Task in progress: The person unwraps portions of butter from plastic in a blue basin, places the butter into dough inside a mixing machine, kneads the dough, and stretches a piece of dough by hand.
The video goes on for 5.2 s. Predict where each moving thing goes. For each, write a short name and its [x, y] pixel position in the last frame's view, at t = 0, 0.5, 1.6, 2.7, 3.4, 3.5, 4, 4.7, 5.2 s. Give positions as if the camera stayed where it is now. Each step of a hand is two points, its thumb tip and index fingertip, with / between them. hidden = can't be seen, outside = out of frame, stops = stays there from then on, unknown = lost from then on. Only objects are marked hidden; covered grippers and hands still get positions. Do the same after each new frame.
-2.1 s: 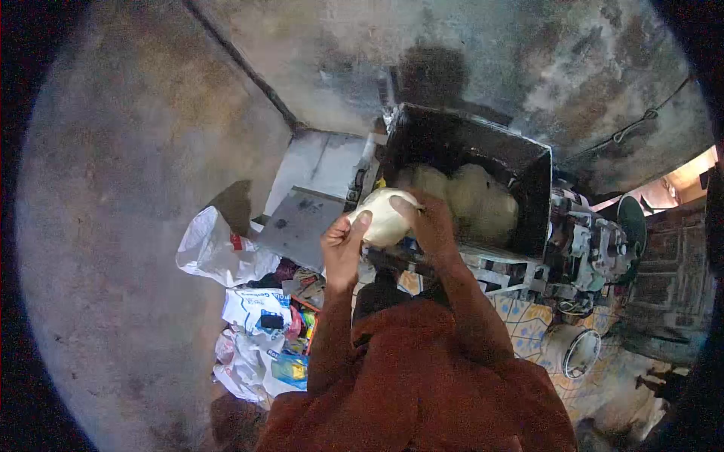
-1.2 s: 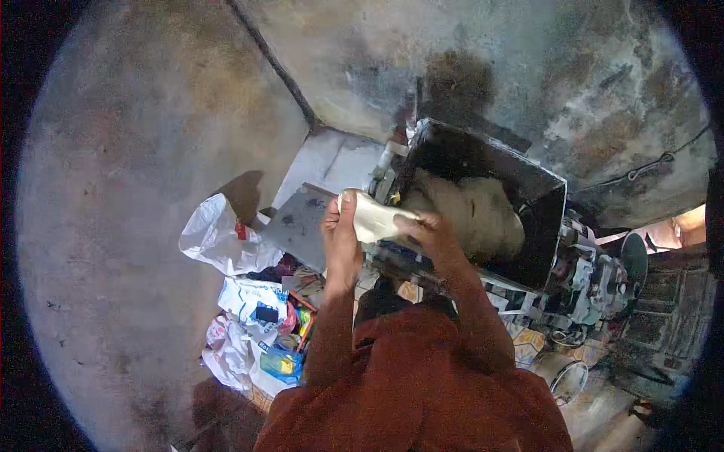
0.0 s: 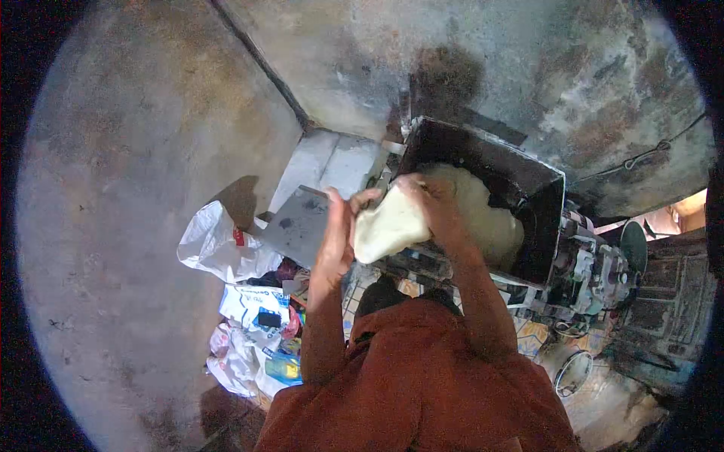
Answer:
small piece of pale dough: [388, 224] [354, 234] [382, 240] [384, 239] [395, 219] [408, 213] hidden hidden hidden
small lump of yellow butter: [394, 198] [394, 198] [394, 198] [394, 198] [394, 198] [394, 198] [394, 198] [420, 201] [441, 204]
left hand: [332, 188]/[380, 199] [315, 207]/[349, 208] [362, 228]/[370, 226] [387, 251]/[390, 228] [357, 202]/[372, 205] [360, 206]/[372, 204] [381, 199]/[370, 188] [362, 198]/[363, 199] [370, 195]/[365, 197]
right hand: [402, 183]/[395, 189] [392, 240]/[390, 234] [395, 248]/[395, 217] [373, 228]/[362, 216] [421, 190]/[422, 171] [432, 200]/[433, 173] [504, 215]/[512, 193] [383, 187]/[390, 189] [442, 205]/[442, 199]

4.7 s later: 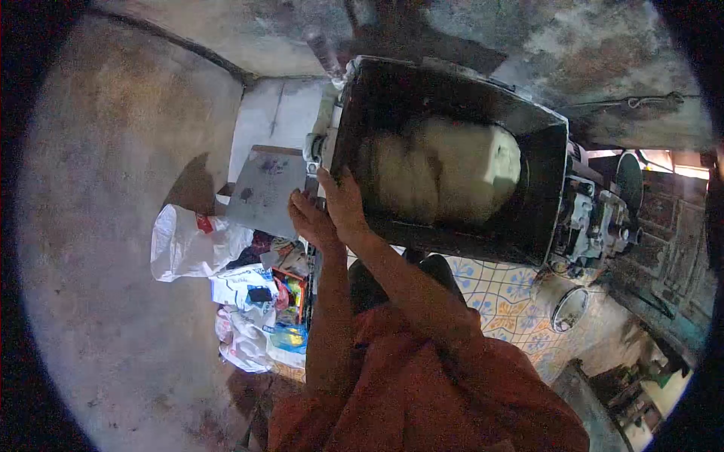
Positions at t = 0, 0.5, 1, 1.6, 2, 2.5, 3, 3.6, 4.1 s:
small lump of yellow butter: [371, 187] [400, 193] hidden hidden hidden hidden hidden hidden hidden
left hand: [295, 195]/[300, 189] [302, 193]/[300, 190] [314, 188]/[310, 187] stops
right hand: [319, 175]/[331, 167] [400, 198]/[400, 185] [504, 191]/[508, 185] [457, 203]/[458, 184] [496, 183]/[501, 170] [457, 192]/[461, 170] [468, 180]/[476, 161] [441, 179]/[444, 154] [422, 186]/[423, 160]

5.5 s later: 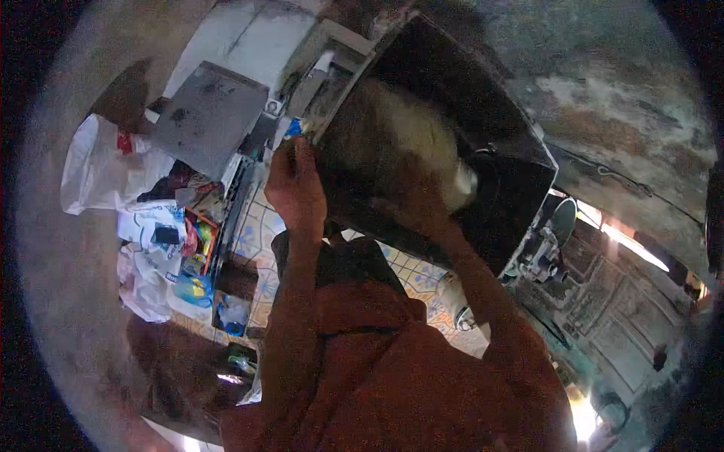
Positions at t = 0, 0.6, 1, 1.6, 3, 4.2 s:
left hand: [304, 143]/[297, 142] [302, 142]/[304, 139] [305, 140]/[301, 143] [301, 142]/[294, 141] [288, 145]/[295, 135] [300, 140]/[300, 141]
right hand: [379, 196]/[395, 164] [494, 170]/[496, 157] [445, 180]/[456, 158] [495, 160]/[493, 154] [540, 181]/[525, 167] [492, 188]/[496, 177]

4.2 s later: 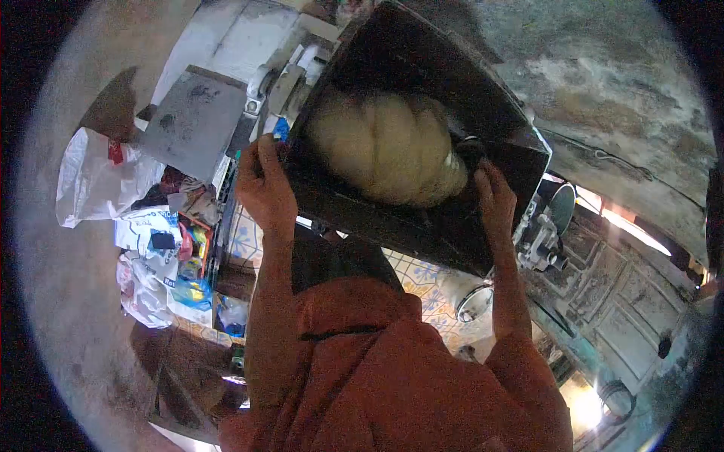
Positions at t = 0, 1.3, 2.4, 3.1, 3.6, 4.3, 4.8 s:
left hand: [265, 139]/[269, 139] [288, 135]/[276, 117] [320, 359]/[320, 352] [315, 348]/[318, 343] [316, 350]/[320, 346] [322, 350]/[325, 346] [325, 345]/[327, 340]
right hand: [480, 175]/[484, 164] [349, 354]/[346, 354] [306, 347]/[300, 344] [318, 321]/[315, 322] [318, 320]/[314, 322] [322, 326]/[317, 324] [318, 333]/[318, 329]

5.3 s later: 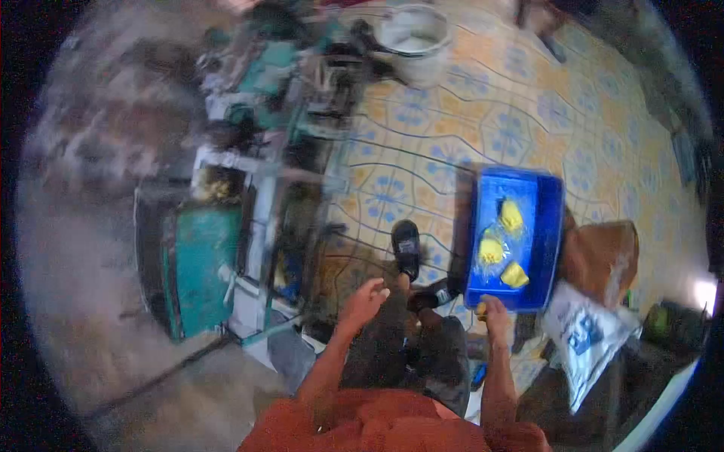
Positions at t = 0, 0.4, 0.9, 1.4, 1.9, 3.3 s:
small lump of yellow butter: [482, 308] [331, 297] [154, 317] [163, 318] stops
left hand: [385, 293]/[379, 280] [248, 351]/[249, 346] [161, 342]/[168, 334] [168, 334]/[176, 327] [161, 334]/[166, 335] [162, 334]/[169, 335]
right hand: [488, 298]/[482, 299] [329, 288]/[331, 286] [145, 315]/[151, 308] [162, 326]/[171, 321] [141, 240]/[150, 235] [151, 232]/[152, 221]

